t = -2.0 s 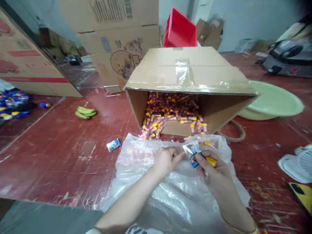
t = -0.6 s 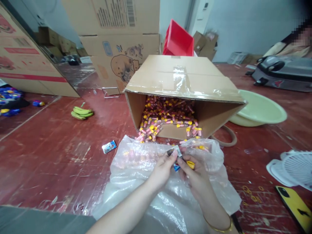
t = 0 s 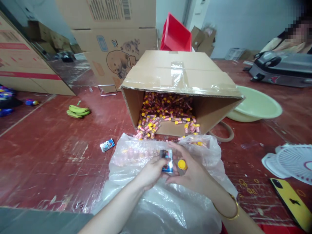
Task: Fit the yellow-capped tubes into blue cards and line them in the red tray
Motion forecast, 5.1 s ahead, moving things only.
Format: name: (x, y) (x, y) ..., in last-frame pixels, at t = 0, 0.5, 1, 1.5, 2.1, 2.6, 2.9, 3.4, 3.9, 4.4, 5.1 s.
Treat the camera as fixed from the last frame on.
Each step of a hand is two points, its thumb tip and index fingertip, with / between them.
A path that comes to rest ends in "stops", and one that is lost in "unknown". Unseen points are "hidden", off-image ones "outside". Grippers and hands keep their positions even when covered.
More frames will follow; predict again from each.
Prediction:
stack of blue cards: (167, 161) (168, 160) (171, 161) (170, 162) (170, 163) (174, 158) (174, 159) (179, 166) (182, 167) (185, 169) (166, 161)
yellow-capped pink tube: (181, 166) (196, 157) (191, 156) (194, 146) (182, 150) (185, 158) (186, 160) (245, 171) outside hidden hidden
left hand: (173, 158)/(176, 160) (178, 159)/(178, 158) (182, 162)/(181, 158) (183, 163)/(180, 161) (185, 164)/(182, 162) (188, 156)/(187, 158) (189, 159)/(187, 160) (190, 163)/(188, 159) unknown
right hand: (169, 174)/(169, 143) (187, 143)/(189, 151) (183, 148)/(184, 148) (194, 142)/(199, 140) (182, 145)/(186, 144) (177, 170)/(185, 150) (179, 172)/(187, 153) (265, 175)/(264, 175) outside outside (177, 122)/(179, 121)

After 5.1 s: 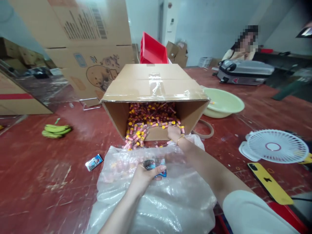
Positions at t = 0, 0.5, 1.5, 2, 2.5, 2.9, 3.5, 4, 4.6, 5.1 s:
stack of blue cards: (155, 168) (159, 163) (162, 162) (167, 167) (172, 166) (171, 167) (162, 165) stops
yellow-capped pink tube: hidden (170, 140) (173, 162) (179, 164) hidden hidden hidden hidden hidden hidden
left hand: (167, 165)/(163, 167) (172, 166)/(166, 165) (174, 161)/(173, 160) (176, 163)/(175, 160) (184, 168)/(181, 163) (183, 168)/(177, 164) (174, 165)/(171, 165) (175, 166)/(171, 166) (174, 164)/(171, 166) (174, 166)/(172, 161)
right hand: (164, 127)/(166, 125) (174, 141)/(174, 138) (166, 173)/(172, 154) (184, 163)/(186, 160) unknown

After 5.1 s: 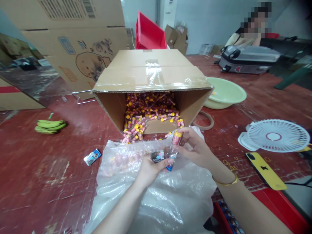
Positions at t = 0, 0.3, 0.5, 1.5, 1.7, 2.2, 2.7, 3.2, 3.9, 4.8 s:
stack of blue cards: (161, 159) (161, 158) (162, 158) (167, 156) (170, 157) (172, 160) (174, 163) (165, 159) (167, 159) (168, 161)
yellow-capped pink tube: (176, 142) (185, 138) (178, 143) (181, 158) (183, 157) outside hidden hidden hidden hidden
yellow-capped pink tube: hidden hidden hidden hidden hidden hidden hidden hidden (188, 141) (177, 152)
left hand: (173, 159)/(171, 154) (173, 160)/(169, 157) (175, 160)/(171, 153) (183, 157)/(181, 155) (186, 160)/(182, 154) unknown
right hand: (176, 146)/(177, 135) (183, 143)/(188, 133) (177, 148)/(179, 138) (173, 170)/(183, 152) (184, 162)/(188, 155) outside unknown

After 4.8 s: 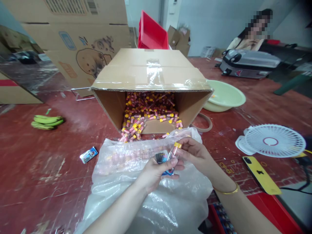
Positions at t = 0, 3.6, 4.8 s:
yellow-capped pink tube: hidden (184, 138) (177, 156)
right hand: (178, 152)/(178, 148) (184, 139)/(190, 135) (169, 166)/(178, 149)

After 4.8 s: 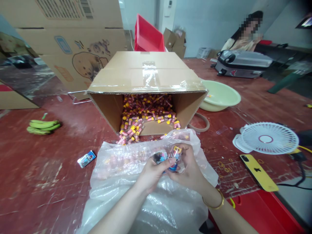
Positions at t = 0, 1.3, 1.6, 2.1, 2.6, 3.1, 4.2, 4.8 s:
stack of blue cards: (161, 159) (170, 166) (170, 164) (161, 160) (159, 158) (159, 160) (158, 158) (166, 163)
yellow-capped pink tube: (175, 157) outside hidden hidden hidden hidden hidden hidden
yellow-capped pink tube: hidden hidden hidden hidden (182, 145) (179, 135) (168, 154) (177, 155)
left hand: (176, 159)/(175, 158) (171, 165)/(179, 158) (183, 168)/(177, 159) (171, 158)/(168, 158) (166, 155)/(165, 158) (168, 156)/(167, 158) (169, 150)/(171, 151) (176, 159)/(175, 157)
right hand: (167, 168)/(176, 150) outside outside (175, 137)/(176, 139) (180, 150)/(177, 149) (184, 130)/(185, 129) (162, 172)/(167, 147) (179, 157)/(181, 153)

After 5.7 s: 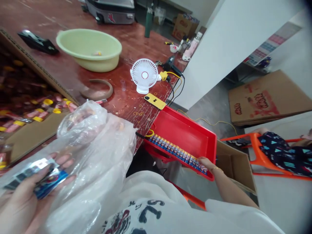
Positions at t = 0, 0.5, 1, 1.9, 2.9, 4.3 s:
stack of blue cards: outside outside outside outside outside (21, 193)
yellow-capped pink tube: hidden hidden hidden outside outside (86, 142)

